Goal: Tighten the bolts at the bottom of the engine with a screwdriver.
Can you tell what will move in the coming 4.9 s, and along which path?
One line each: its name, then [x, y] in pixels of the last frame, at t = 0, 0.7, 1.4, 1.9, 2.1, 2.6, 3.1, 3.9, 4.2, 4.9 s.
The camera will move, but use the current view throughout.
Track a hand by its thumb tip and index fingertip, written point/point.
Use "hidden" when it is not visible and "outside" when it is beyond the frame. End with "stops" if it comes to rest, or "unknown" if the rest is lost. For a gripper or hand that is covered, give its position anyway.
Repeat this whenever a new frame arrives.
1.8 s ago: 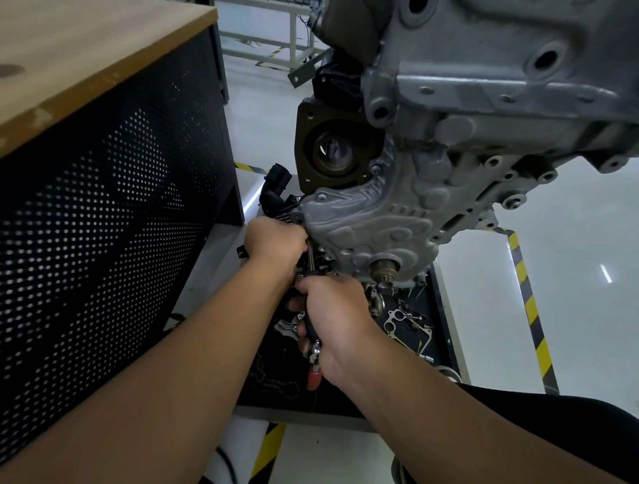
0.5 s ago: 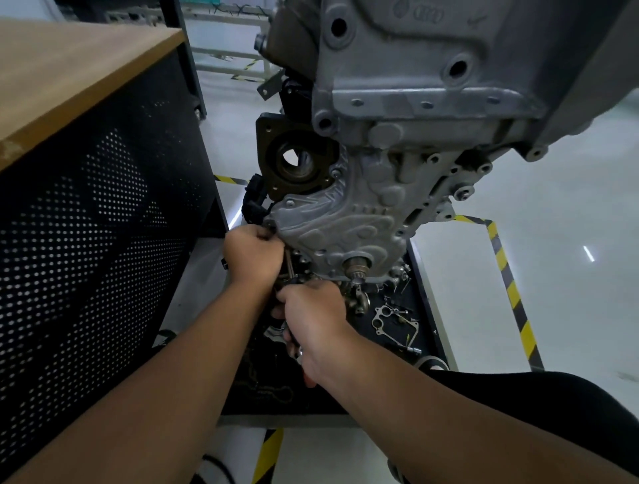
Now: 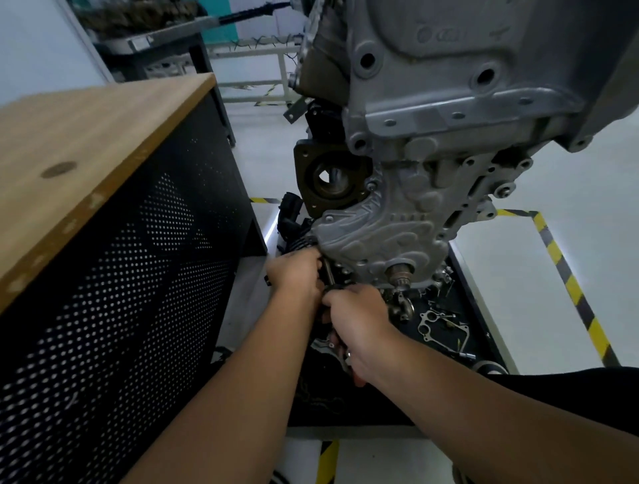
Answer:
black-handled screwdriver with red tag: [333, 287] [332, 280] [328, 279] [326, 286] [330, 287] [349, 308] [360, 334] [377, 320] [371, 316] [370, 311]
left hand: [322, 259]/[308, 257] [317, 259]/[313, 259] [319, 260]/[314, 259] [305, 271]/[313, 268] [314, 269]/[317, 276] [333, 276]/[345, 271] [339, 286]/[341, 300] [347, 272]/[342, 282] [338, 263]/[345, 274] [340, 259]/[347, 287]
right hand: [329, 301]/[325, 305] [332, 297]/[324, 299] [327, 294]/[323, 292] [320, 299]/[316, 302] [320, 298]/[319, 302] [342, 320]/[338, 325] [358, 352]/[359, 362] [371, 332]/[375, 345] [363, 328]/[368, 339] [365, 321]/[368, 334]

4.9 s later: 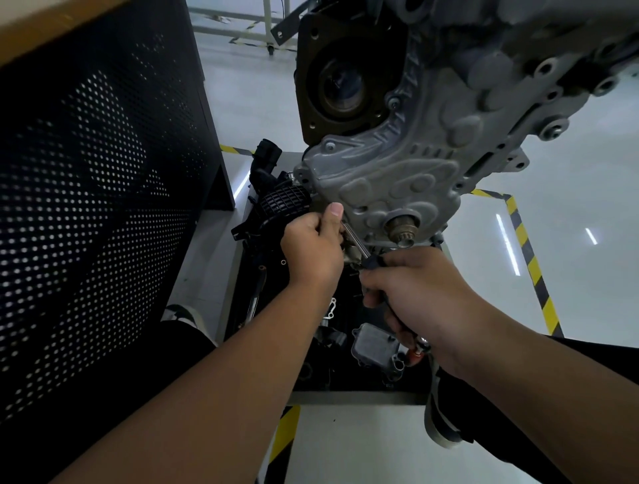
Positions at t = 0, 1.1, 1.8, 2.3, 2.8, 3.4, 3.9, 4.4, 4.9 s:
black-handled screwdriver with red tag: [372, 264] [384, 247] stops
left hand: [334, 204]/[340, 239] [337, 215]/[339, 219] stops
right hand: [364, 277]/[368, 292] [371, 262]/[374, 271] [370, 258]/[377, 260] [366, 259]/[371, 261] [368, 263]/[372, 266] [369, 263]/[371, 270] [371, 266]/[373, 269] stops

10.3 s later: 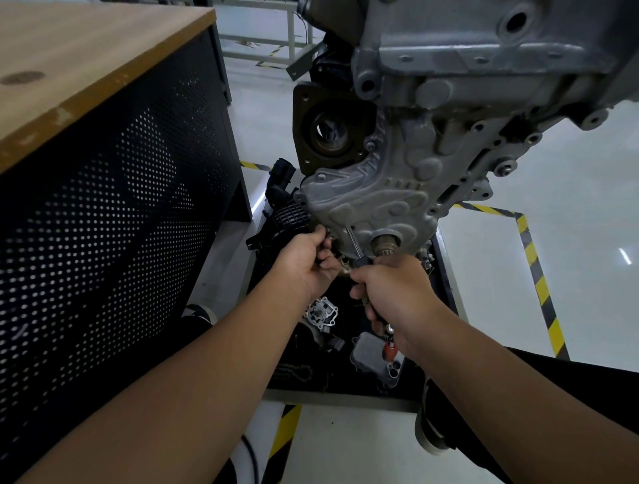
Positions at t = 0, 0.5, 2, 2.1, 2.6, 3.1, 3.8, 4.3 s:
black-handled screwdriver with red tag: [363, 261] [364, 261] [367, 288] [365, 285] [364, 288] [363, 295] [359, 284] [362, 263]
left hand: [325, 230]/[327, 236] [319, 226]/[330, 239] [327, 236]/[328, 232] [328, 239]/[330, 234] [329, 246]/[327, 246] [323, 263]/[318, 272] [326, 254]/[330, 250] [304, 218]/[319, 235]
right hand: [356, 277]/[356, 279] [357, 277]/[357, 281] [353, 291]/[357, 302] [349, 289]/[351, 297] [351, 294]/[353, 303] [346, 310]/[349, 305] [348, 290]/[354, 299] [350, 270]/[355, 281]

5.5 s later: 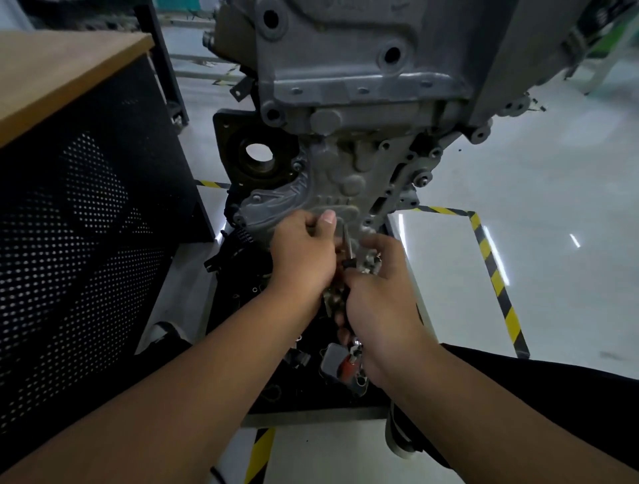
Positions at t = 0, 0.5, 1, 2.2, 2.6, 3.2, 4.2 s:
black-handled screwdriver with red tag: [349, 271] [393, 270] [400, 266] [355, 268] [347, 268] [357, 258] [362, 248]
left hand: [328, 210]/[334, 225] [395, 198]/[402, 215] [409, 213]/[402, 217] [339, 277]/[356, 257] [337, 282]/[349, 261] [349, 270]/[361, 253] [354, 258]/[365, 243]
right hand: [351, 272]/[348, 242] [398, 203]/[372, 225] [392, 197]/[374, 224] [417, 205]/[406, 219] [422, 208]/[409, 218] [416, 210]/[407, 220] [411, 194]/[405, 215]

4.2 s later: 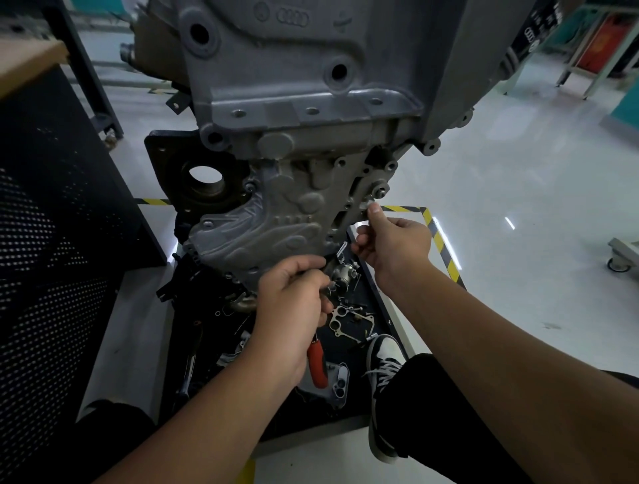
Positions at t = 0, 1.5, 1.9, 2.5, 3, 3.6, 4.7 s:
black-handled screwdriver with red tag: [329, 267] [323, 281] [324, 283] [324, 285] [324, 284] [353, 242] [207, 286]
small metal bolt: [369, 204] [373, 214] [374, 209] [373, 216] [373, 216] [367, 214] [373, 217]
left hand: [322, 279]/[331, 262] [316, 290]/[324, 276] [316, 292]/[324, 278] [316, 292]/[323, 278] [316, 289]/[323, 276] [350, 253]/[351, 245] [223, 254]/[194, 235]

